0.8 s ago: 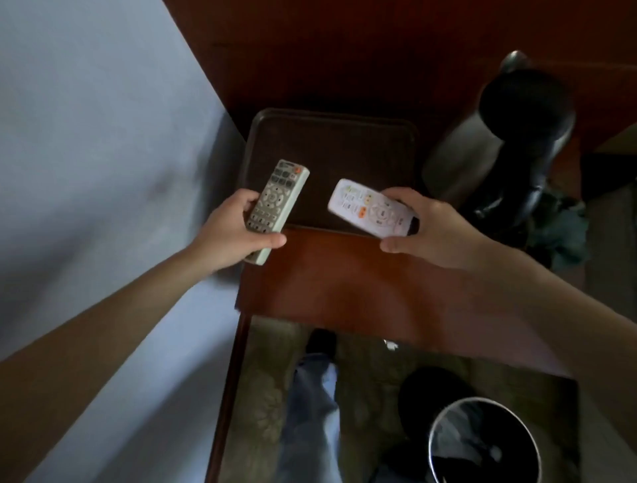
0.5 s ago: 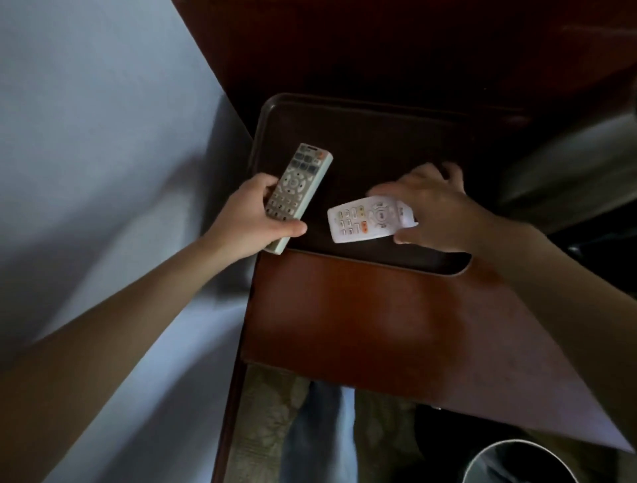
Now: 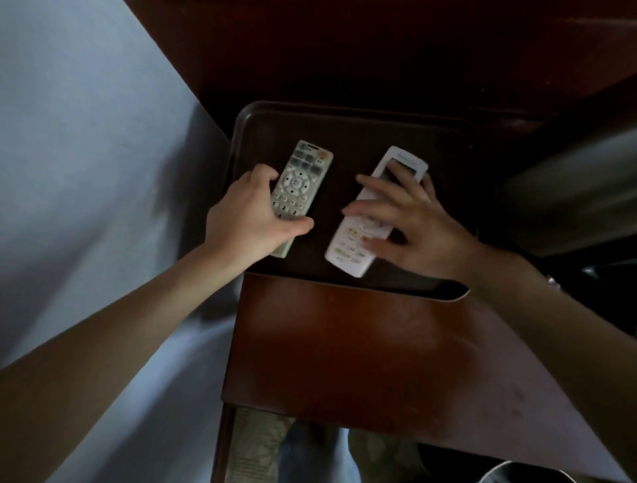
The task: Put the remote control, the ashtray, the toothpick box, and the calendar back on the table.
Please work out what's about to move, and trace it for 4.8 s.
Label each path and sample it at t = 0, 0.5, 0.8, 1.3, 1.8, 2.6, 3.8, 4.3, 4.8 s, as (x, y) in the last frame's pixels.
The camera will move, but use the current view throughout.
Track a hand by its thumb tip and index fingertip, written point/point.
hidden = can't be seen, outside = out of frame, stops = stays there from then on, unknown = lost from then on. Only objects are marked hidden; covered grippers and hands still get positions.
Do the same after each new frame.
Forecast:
white air-conditioner remote with screen: (376, 210) (402, 198) stops
left hand: (313, 217)/(277, 170) (314, 225)/(298, 144) (314, 222)/(292, 142) (307, 228)/(297, 177) outside outside outside outside unknown
right hand: (363, 236)/(338, 209) (362, 213)/(404, 150) (369, 231)/(405, 163) (417, 260)/(416, 213) outside outside unknown

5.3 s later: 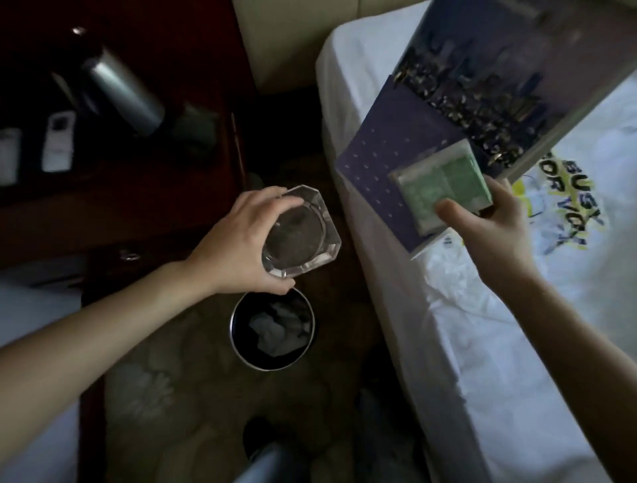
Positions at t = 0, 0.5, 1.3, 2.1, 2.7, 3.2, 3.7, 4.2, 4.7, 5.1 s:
clear glass ashtray: (298, 232) outside outside outside stops
clear toothpick box with green packets: (442, 187) (66, 226) outside outside (45, 226) (35, 230) stops
purple cityscape calendar: (478, 95) (78, 119) outside outside outside outside outside (67, 96) (118, 122) (110, 124)
left hand: (292, 286)/(300, 198) outside (14, 248)/outside outside outside outside outside (31, 159)/(36, 160) (86, 184)/(85, 172) (85, 195)/(85, 188)
right hand: (438, 197)/(443, 179) (109, 240)/(84, 219) outside (4, 215)/(13, 190) (53, 234)/(39, 203) (35, 271)/(22, 250) (13, 264)/(6, 252) (138, 152)/(133, 134) (176, 171)/(160, 144) (173, 174)/(165, 160)

